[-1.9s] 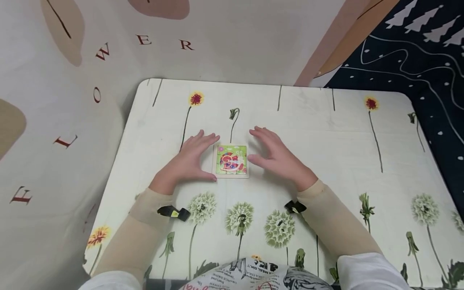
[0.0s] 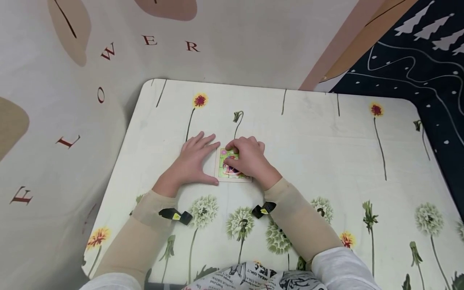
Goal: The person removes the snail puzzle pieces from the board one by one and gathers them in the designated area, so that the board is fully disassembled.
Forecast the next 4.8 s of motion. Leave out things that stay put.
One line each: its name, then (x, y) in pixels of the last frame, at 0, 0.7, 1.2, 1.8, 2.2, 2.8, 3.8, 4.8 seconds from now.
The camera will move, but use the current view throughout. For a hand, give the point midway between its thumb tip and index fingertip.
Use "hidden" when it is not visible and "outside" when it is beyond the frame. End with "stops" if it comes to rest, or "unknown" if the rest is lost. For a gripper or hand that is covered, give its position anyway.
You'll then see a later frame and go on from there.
green corner puzzle piece with pink flower: (225, 152) (225, 152) (225, 152) (225, 152) (225, 152) (224, 152) (250, 146) (266, 146)
right hand: (218, 155) (219, 154) (218, 153) (218, 154) (217, 154) (217, 151) (244, 145) (261, 143)

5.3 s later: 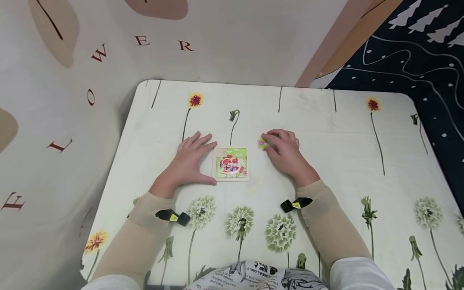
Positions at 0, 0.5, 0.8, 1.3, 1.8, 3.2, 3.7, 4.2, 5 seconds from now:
green edge puzzle piece with small red spot: (232, 152) (232, 152) (232, 152) (232, 152) (232, 152) (231, 152) (231, 152) (232, 150) (274, 145)
right hand: (257, 140) (248, 143) (238, 146) (226, 153) (225, 155) (224, 154) (224, 152) (226, 150) (269, 145)

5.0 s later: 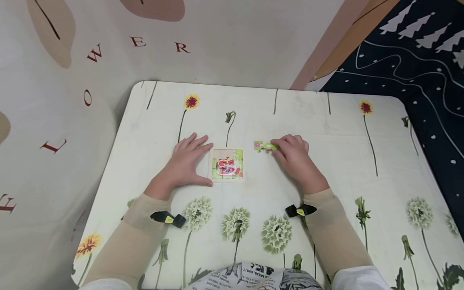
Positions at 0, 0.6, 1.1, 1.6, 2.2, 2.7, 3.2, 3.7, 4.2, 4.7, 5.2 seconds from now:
right hand: (265, 147) (270, 145) (269, 144) (252, 146) (230, 155) (228, 158) (229, 158) (229, 158) (229, 158) (231, 155) (233, 153)

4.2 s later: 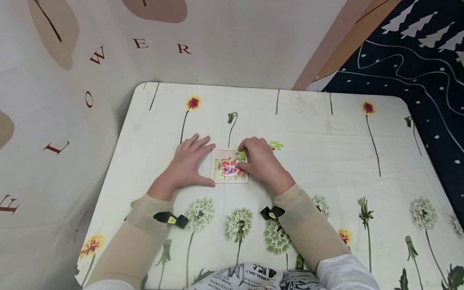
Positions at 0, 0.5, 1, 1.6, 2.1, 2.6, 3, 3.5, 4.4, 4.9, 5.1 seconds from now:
light green corner puzzle piece: (241, 155) (240, 155) (241, 155) (242, 155) (246, 154) (270, 151) (288, 147) (293, 147) stops
right hand: (231, 159) (233, 155) (235, 154) (238, 153) (243, 150) (268, 148) (285, 145) (292, 143) (291, 144) (287, 143) (279, 144)

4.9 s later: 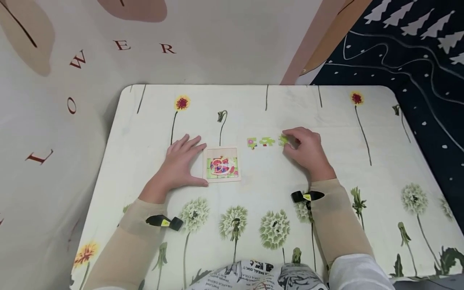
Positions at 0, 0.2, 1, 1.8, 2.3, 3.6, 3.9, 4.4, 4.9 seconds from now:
right hand: (278, 139) (270, 140) (231, 151) (206, 164) (204, 164) stops

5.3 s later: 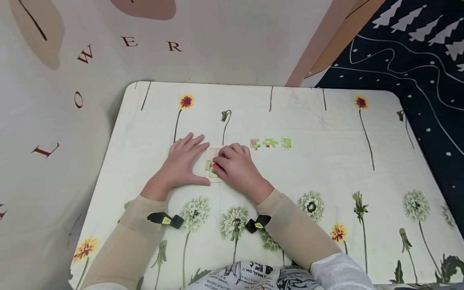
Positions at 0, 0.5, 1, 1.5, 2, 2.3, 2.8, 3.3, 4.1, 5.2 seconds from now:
green and red puzzle piece: (212, 165) (215, 163) (242, 157) (256, 157) (257, 157) (257, 157) (257, 157) hidden hidden hidden
right hand: (207, 165) (210, 163) (237, 157) (251, 156) (252, 156) (252, 155) (243, 154) (225, 161) (218, 162) (217, 163)

